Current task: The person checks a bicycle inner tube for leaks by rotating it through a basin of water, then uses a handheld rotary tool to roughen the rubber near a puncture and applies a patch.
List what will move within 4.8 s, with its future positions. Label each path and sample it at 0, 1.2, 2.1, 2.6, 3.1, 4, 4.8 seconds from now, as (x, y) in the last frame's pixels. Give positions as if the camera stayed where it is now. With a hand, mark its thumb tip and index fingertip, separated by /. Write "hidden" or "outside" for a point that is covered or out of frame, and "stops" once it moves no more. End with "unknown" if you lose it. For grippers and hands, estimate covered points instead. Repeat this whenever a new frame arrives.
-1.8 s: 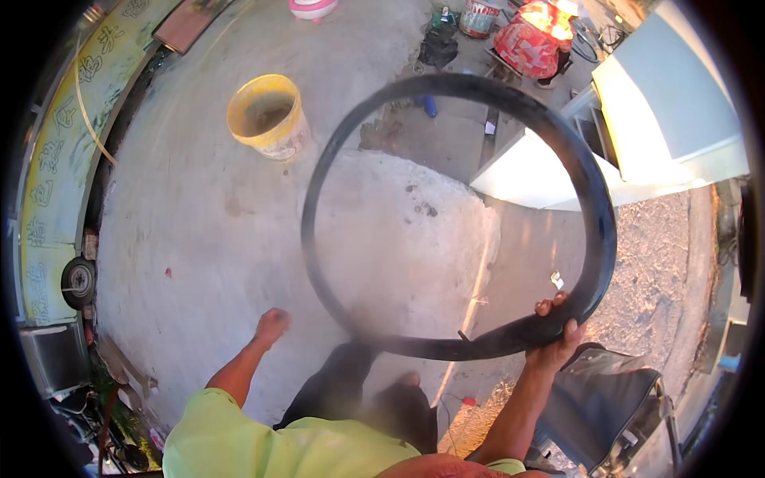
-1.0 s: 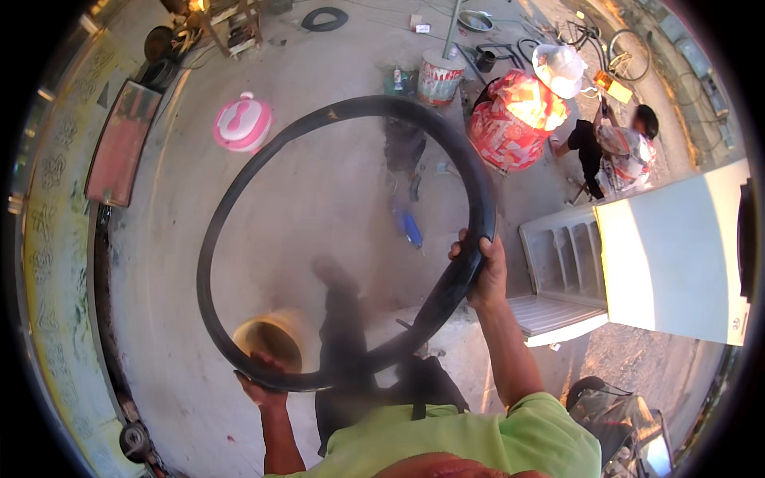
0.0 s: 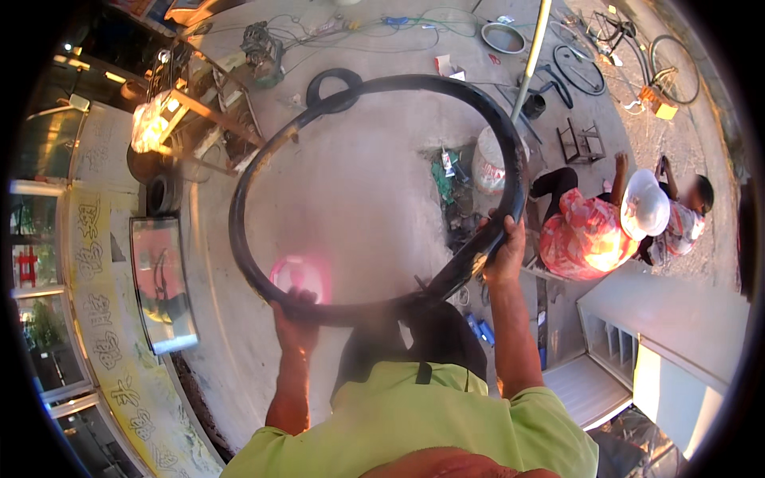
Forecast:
black bicycle inner tube: (514, 179) outside (514, 17) (508, 42) (509, 46) (509, 47) (511, 41)
left hand: (271, 298)/(294, 286) outside (470, 3)/(473, 1) (476, 26)/(476, 26) (482, 31)/(481, 30) (483, 32)/(481, 31) (474, 25)/(473, 25)
right hand: (508, 218)/(506, 210) outside (502, 18)/(501, 21) (496, 42)/(496, 51) (496, 47)/(496, 54) (495, 48)/(497, 56) (503, 42)/(504, 49)

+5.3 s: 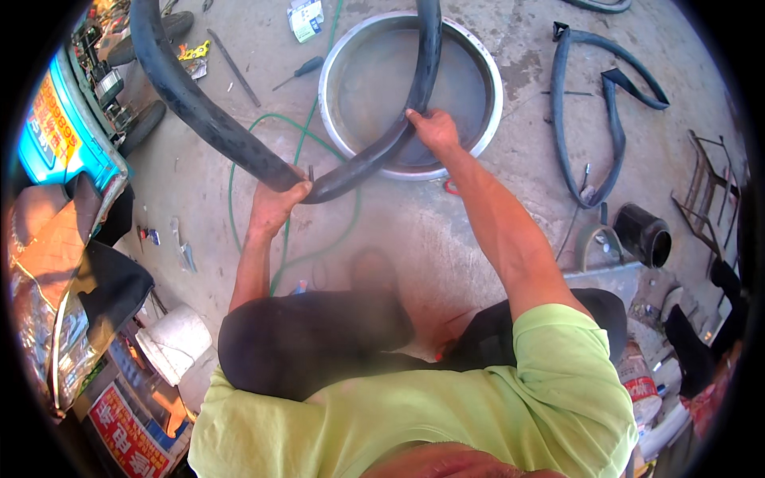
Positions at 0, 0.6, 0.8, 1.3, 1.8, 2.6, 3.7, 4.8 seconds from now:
black bicycle inner tube: (423, 81) (427, 77) (428, 76) (429, 74) (428, 80) (432, 88) (426, 64) (349, 11)
left hand: (308, 186)/(303, 180) (324, 181)/(316, 172) (326, 180)/(318, 172) (323, 176)/(315, 169) (336, 167)/(328, 165) (347, 165)/(349, 178) (382, 163)/(378, 146) unknown
right hand: (408, 113)/(426, 117) (412, 118)/(427, 128) (411, 117)/(428, 127) (412, 110)/(425, 129) (413, 111)/(422, 118) (402, 112)/(411, 128) (408, 90)/(405, 93) (337, 53)/(342, 50)

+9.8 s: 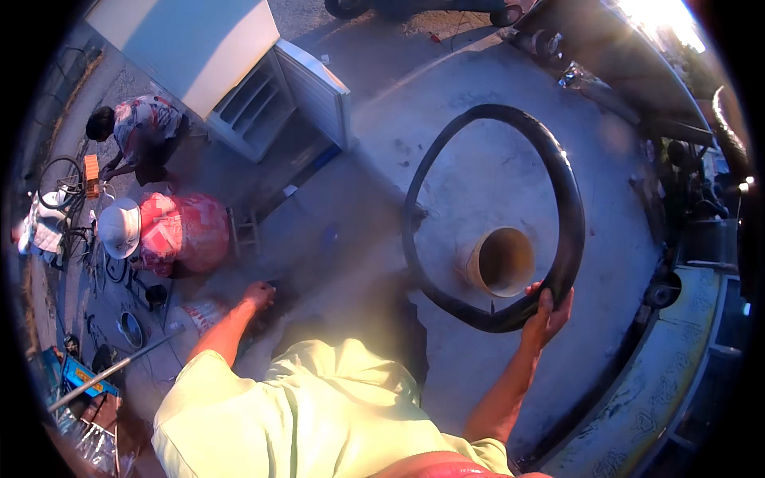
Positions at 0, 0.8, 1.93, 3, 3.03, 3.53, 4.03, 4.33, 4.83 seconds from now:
black bicycle inner tube: (570, 233) (560, 32) outside (465, 4) (464, 4) (473, 4) (470, 4) stops
red rotary tool with grinding stone: (434, 38) (434, 38) (434, 38) (452, 23) (454, 21) (471, 11) stops
left hand: (277, 286)/(275, 287) (383, 168)/(379, 175) (453, 40)/(453, 43) (455, 23)/(447, 26) (457, 22)/(449, 24) (476, 15)/(464, 13) stops
right hand: (549, 287)/(552, 278) (567, 51)/(565, 53) outside (469, 6)/(464, 9) (469, 5)/(463, 9) (479, 6)/(470, 9) (476, 6)/(467, 9) (474, 7)/(466, 10) (474, 13)/(465, 12)

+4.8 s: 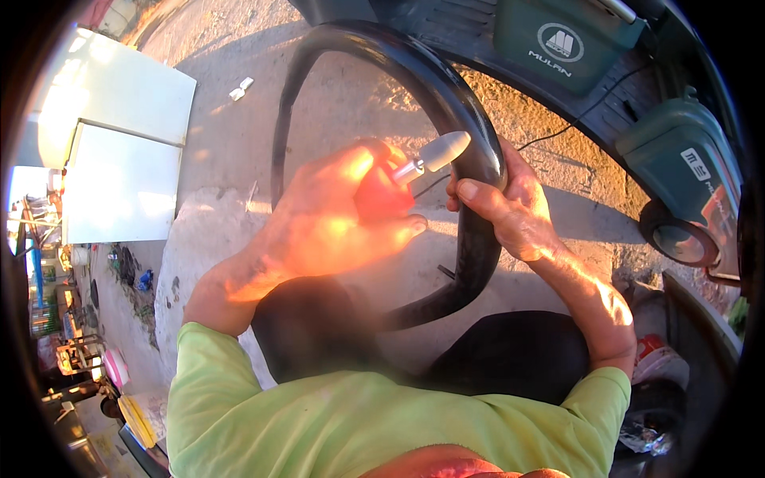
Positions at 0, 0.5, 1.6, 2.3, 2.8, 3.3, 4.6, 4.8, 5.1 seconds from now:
black bicycle inner tube: (471, 125) (456, 127) (451, 149) (451, 134) (453, 136) (463, 150) (466, 143) (470, 147) (461, 134)
red rotary tool with grinding stone: (385, 189) (384, 191) (376, 171) (384, 188) (390, 193) (375, 175) (377, 172) (381, 173) (392, 192)
left hand: (405, 231)/(393, 160) (411, 232)/(399, 170) (407, 212)/(386, 161) (404, 227)/(398, 167) (405, 219)/(399, 163) (403, 214)/(392, 151) (405, 207)/(392, 144) (407, 212)/(397, 153) (412, 227)/(406, 160)
right hand: (461, 183)/(460, 145) (447, 190)/(456, 150) (442, 195)/(452, 160) (449, 189)/(441, 161) (449, 187)/(440, 160) (460, 179)/(444, 161) (470, 171)/(438, 168) (470, 172)/(439, 172) (466, 178)/(443, 161)

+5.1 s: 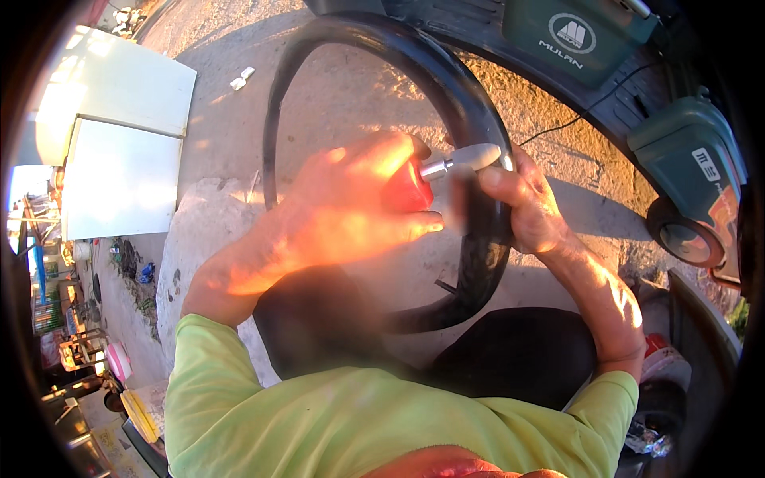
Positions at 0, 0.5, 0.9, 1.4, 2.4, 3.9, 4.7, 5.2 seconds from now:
black bicycle inner tube: (476, 122) (474, 139) (454, 125) (457, 144) (464, 140) (461, 120) (471, 117) (486, 120)
red rotary tool with grinding stone: (406, 184) (380, 164) (392, 176) (388, 170) (381, 152) (396, 168) (404, 173) (391, 180)
left hand: (423, 220)/(417, 149) (407, 205)/(394, 140) (405, 211)/(398, 156) (400, 210)/(398, 155) (407, 186)/(393, 133) (411, 200)/(409, 141) (419, 205)/(412, 140) (403, 219)/(400, 157)
right hand: (482, 170)/(455, 151) (459, 178)/(464, 144) (449, 184)/(465, 147) (447, 186)/(463, 150) (451, 180)/(461, 152) (459, 171)/(455, 154) (476, 164)/(457, 146) (486, 155)/(464, 139)

